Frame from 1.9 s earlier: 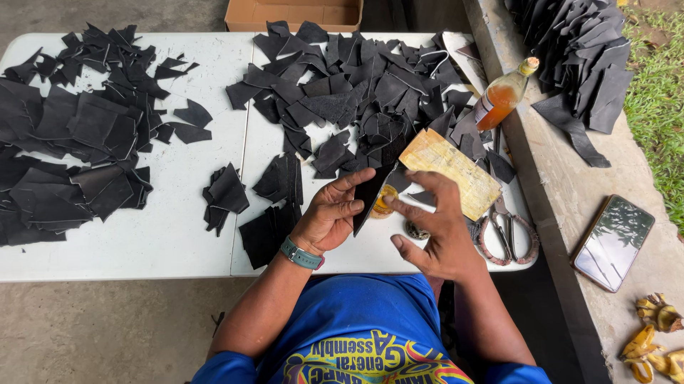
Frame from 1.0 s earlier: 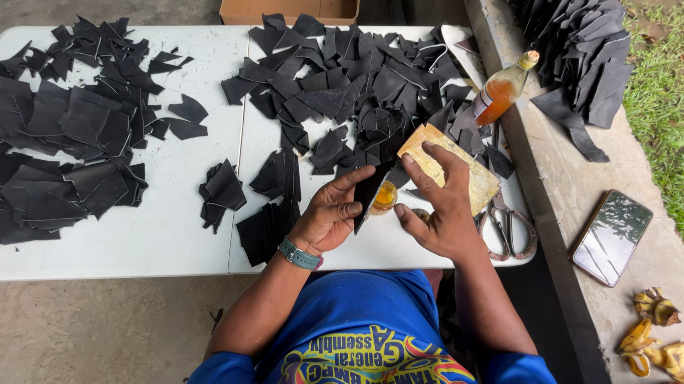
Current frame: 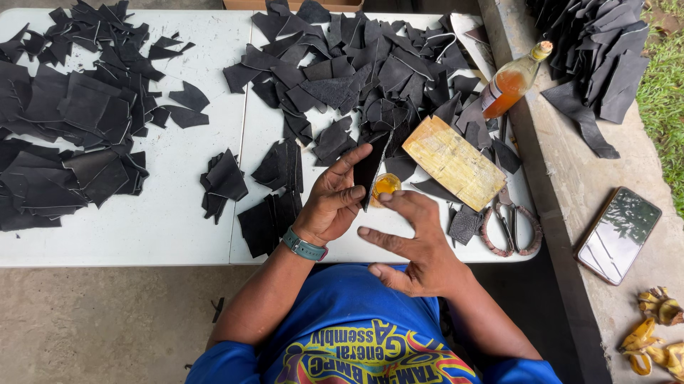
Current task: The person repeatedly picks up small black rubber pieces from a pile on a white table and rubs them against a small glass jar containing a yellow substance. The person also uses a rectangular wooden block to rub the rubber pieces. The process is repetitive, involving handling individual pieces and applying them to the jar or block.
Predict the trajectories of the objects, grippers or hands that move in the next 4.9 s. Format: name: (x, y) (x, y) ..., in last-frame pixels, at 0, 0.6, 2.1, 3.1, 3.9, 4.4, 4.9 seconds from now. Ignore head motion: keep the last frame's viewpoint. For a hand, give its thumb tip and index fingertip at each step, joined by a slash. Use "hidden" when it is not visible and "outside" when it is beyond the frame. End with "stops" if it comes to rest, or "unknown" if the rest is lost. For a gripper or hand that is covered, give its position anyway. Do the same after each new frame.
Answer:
black rubber piece: (369, 169) (371, 180) (267, 162) hidden (269, 167) stops
triangular black rubber piece: (333, 91) (333, 91) (333, 91) (345, 92) (325, 135) (360, 183) (369, 194)
left hand: (362, 191)/(370, 147) (362, 195)/(371, 159) (244, 159)/(254, 155) (333, 102)/(330, 89) (332, 154)/(311, 94) (357, 191)/(368, 155) (365, 201)/(378, 166)
right hand: (371, 272)/(362, 235) (380, 239)/(379, 199) (399, 210)/(411, 167) (395, 205)/(391, 189) (389, 218)/(391, 187) (422, 226)/(407, 171) (403, 222)/(395, 172)

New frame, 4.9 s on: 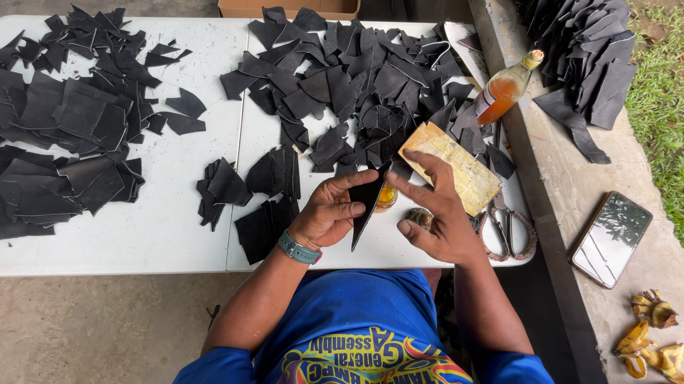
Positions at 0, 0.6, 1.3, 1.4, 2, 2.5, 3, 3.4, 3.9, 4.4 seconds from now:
triangular black rubber piece: (366, 201) (361, 191) (359, 187) (358, 188) (363, 201) (365, 205) (358, 188) (356, 185) (354, 184) (344, 182)
left hand: (361, 208)/(374, 173) (357, 197)/(366, 168) (358, 209)/(369, 159) (357, 209)/(367, 160) (356, 220)/(371, 174) (355, 223)/(375, 182) (357, 212)/(366, 160) (356, 210)/(363, 156) (357, 212)/(362, 155) (350, 209)/(330, 146)
right hand: (399, 228)/(391, 179) (383, 258)/(371, 218) (378, 265)/(368, 234) (379, 262)/(372, 225) (385, 224)/(389, 176) (410, 222)/(398, 173) (378, 265)/(369, 221) (371, 258)/(369, 224) (380, 265)/(372, 231) (418, 232)/(420, 208)

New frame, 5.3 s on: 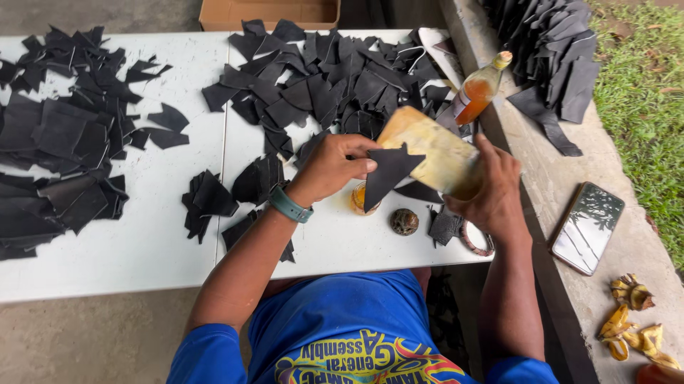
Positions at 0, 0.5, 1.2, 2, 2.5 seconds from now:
triangular black rubber piece: (387, 172) (399, 155) (399, 154) (393, 151) (190, 156)
rectangular wooden block: (432, 153) (413, 166) (412, 167) (411, 165) (418, 162)
left hand: (374, 164)/(383, 149) (389, 145)/(380, 111) (388, 144)/(378, 111) (383, 144)/(379, 113) (169, 163)/(164, 148)
right hand: (451, 203)/(481, 137) (425, 207)/(460, 138) (421, 210)/(454, 141) (422, 208)/(452, 139) (432, 205)/(460, 147)

